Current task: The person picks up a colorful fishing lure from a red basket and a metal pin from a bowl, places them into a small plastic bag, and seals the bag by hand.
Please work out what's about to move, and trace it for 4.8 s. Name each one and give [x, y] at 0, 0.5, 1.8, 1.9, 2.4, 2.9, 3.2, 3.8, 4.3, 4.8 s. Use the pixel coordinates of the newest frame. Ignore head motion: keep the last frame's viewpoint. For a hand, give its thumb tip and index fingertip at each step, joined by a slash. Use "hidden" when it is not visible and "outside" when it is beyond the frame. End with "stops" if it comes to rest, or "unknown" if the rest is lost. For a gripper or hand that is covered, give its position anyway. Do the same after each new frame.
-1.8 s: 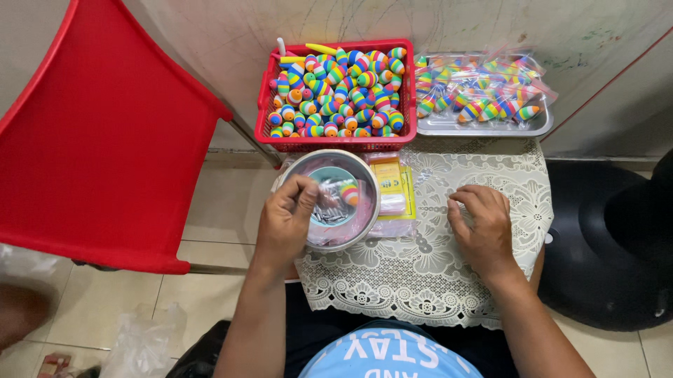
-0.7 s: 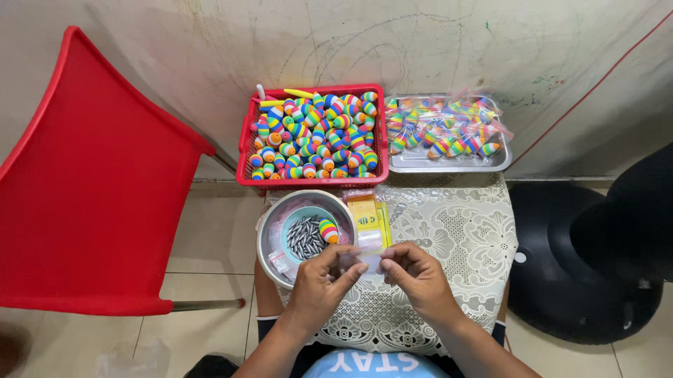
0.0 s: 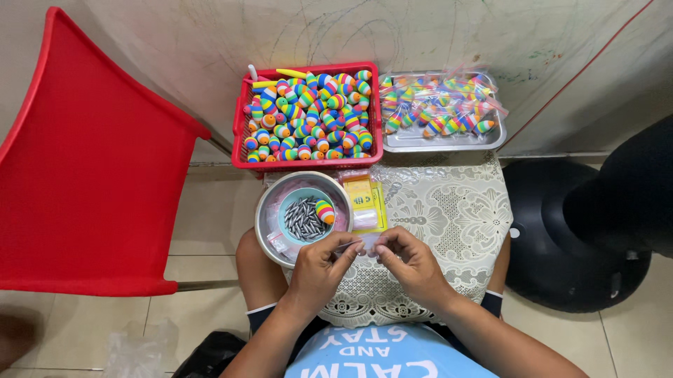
small clear zip bag: [367, 244] [360, 229] [357, 244] [356, 243] [351, 247] [352, 256] [355, 253] [343, 244] [340, 246] [316, 249]
left hand: [359, 248]/[361, 244] [355, 227]/[358, 225] [341, 245]/[347, 242] [338, 244]/[345, 241] [332, 240]/[339, 245] [367, 262]/[362, 231] [373, 261]/[363, 235] [326, 245]/[332, 243] [327, 256]/[329, 261] [347, 270]/[337, 241]
right hand: [378, 250]/[377, 249] [369, 229]/[367, 224] [377, 234]/[374, 234] [376, 233]/[374, 235] [367, 232]/[370, 251] [347, 261]/[361, 261] [348, 287]/[376, 248] [366, 249]/[358, 242] [363, 252]/[354, 247] [328, 274]/[326, 272]

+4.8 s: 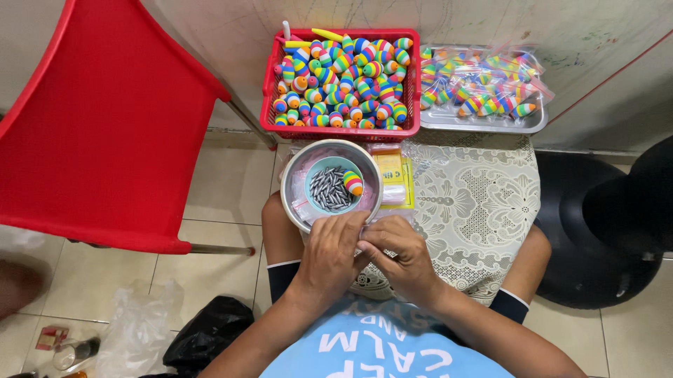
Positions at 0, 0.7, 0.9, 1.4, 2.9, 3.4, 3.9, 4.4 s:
small clear zip bag: [347, 218] [311, 218] [296, 213] [299, 216] [346, 197] [363, 202] [366, 198] [361, 208]
rainbow striped fishing lure: [353, 183] [353, 183] [353, 183] hidden [385, 173] [391, 182] [407, 177] [376, 192]
left hand: [376, 242]/[369, 211] [328, 219]/[315, 199] [312, 217]/[302, 196] [317, 222]/[304, 197] [369, 206]/[352, 177] [390, 206]/[374, 175] stops
right hand: [358, 244]/[355, 242] [368, 197]/[365, 180] [352, 199]/[340, 173] [342, 187]/[329, 178] [379, 185]/[403, 159] [385, 199]/[411, 173] [404, 189]/[415, 163] [380, 205]/[395, 184]

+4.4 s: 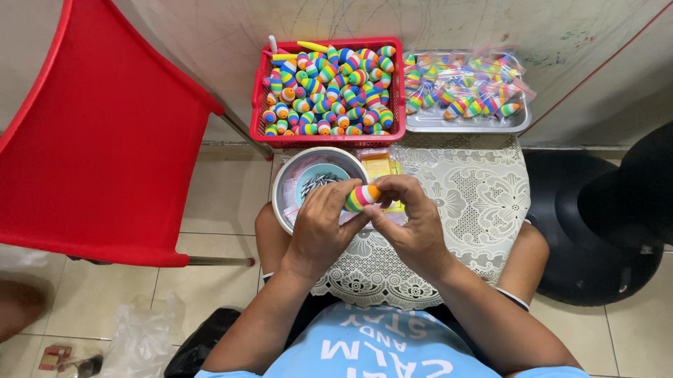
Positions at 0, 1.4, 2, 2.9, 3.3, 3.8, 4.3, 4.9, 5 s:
rainbow striped fishing lure: [363, 196] [345, 208] [349, 214] [344, 218] stops
left hand: [378, 210]/[360, 181] [366, 217]/[360, 201] [366, 204]/[366, 200] [364, 207]/[365, 209] [366, 208]/[365, 212] [365, 215]/[362, 219] [357, 208]/[355, 212] [351, 205]/[350, 211] [349, 205]/[349, 210]
right hand: [368, 209]/[381, 187] [373, 220]/[372, 217] [372, 220]/[372, 215] [365, 213]/[366, 212] [366, 215]/[367, 215] [366, 221]/[368, 225] [364, 224]/[367, 226] stops

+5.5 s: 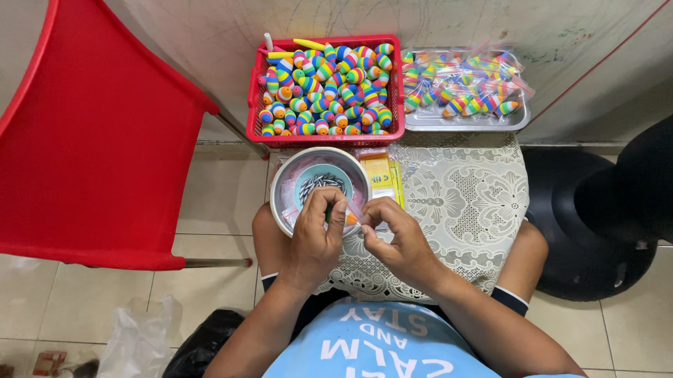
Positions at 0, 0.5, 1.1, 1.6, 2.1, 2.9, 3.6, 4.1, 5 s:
small clear zip bag: [352, 214] [349, 219] [348, 220] [351, 222] [354, 221] [376, 212] [437, 108] [439, 105] hidden
rainbow striped fishing lure: [342, 217] [341, 219] [337, 219] [344, 222] [351, 223] [375, 213] [435, 109] [437, 106] hidden
left hand: [341, 201]/[342, 205] [361, 221]/[355, 209] [357, 220]/[354, 221] [357, 217]/[362, 220] [350, 205]/[360, 210] [369, 209]/[361, 199] [343, 221]/[342, 209] [345, 221]/[344, 208] [343, 226]/[342, 209]
right hand: [362, 226]/[364, 228] [367, 223]/[365, 224] [366, 225]/[363, 227] [363, 224]/[363, 223] [368, 216]/[370, 224] [389, 205]/[381, 205] [441, 93]/[440, 93] [446, 93]/[447, 92] [426, 117]/[430, 122]

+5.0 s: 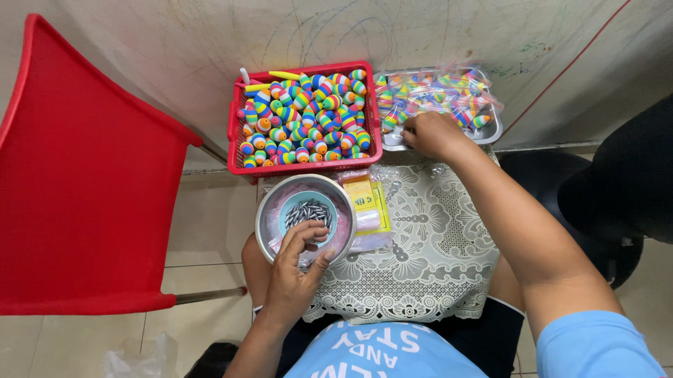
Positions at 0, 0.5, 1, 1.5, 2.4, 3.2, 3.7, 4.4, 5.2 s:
rainbow striped fishing lure: hidden hidden hidden hidden hidden [311, 87] [304, 216] [322, 225] [325, 213]
left hand: [329, 251]/[328, 233] [330, 252]/[328, 234] [322, 254]/[321, 239] [291, 219]/[286, 207] [338, 99]/[329, 80] [318, 86]/[300, 84] [299, 202]/[287, 216] [318, 209]/[307, 221] [271, 214]/[267, 211]
right hand: [405, 134]/[410, 138] [405, 133]/[406, 133] [407, 133]/[407, 133] [408, 201]/[401, 199] [401, 227]/[401, 220] stops

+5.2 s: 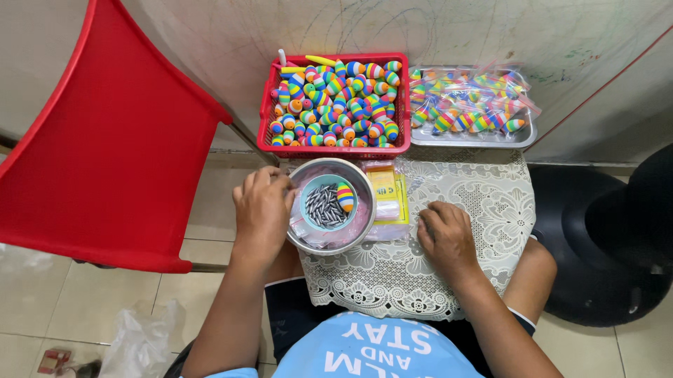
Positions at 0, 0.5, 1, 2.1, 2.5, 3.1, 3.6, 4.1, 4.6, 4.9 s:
small clear zip bag: hidden hidden hidden [283, 181] [392, 257] [396, 236] [404, 236] [407, 236] [402, 254] [399, 242]
left hand: [294, 193]/[290, 190] [305, 229]/[295, 216] [291, 208]/[289, 210] [268, 174]/[274, 174] [392, 248]/[396, 246] [360, 226]/[364, 234] [393, 244]/[394, 243] [406, 290]/[403, 225] [406, 273]/[404, 246] [400, 250]/[392, 238]
right hand: [421, 220]/[422, 216] [421, 219]/[422, 215] [421, 220]/[422, 216] [424, 219]/[423, 217] [406, 259]/[399, 237] [435, 222]/[431, 220] [425, 230]/[422, 234] [399, 247]/[431, 261] [398, 293]/[425, 239] [386, 269]/[423, 244]

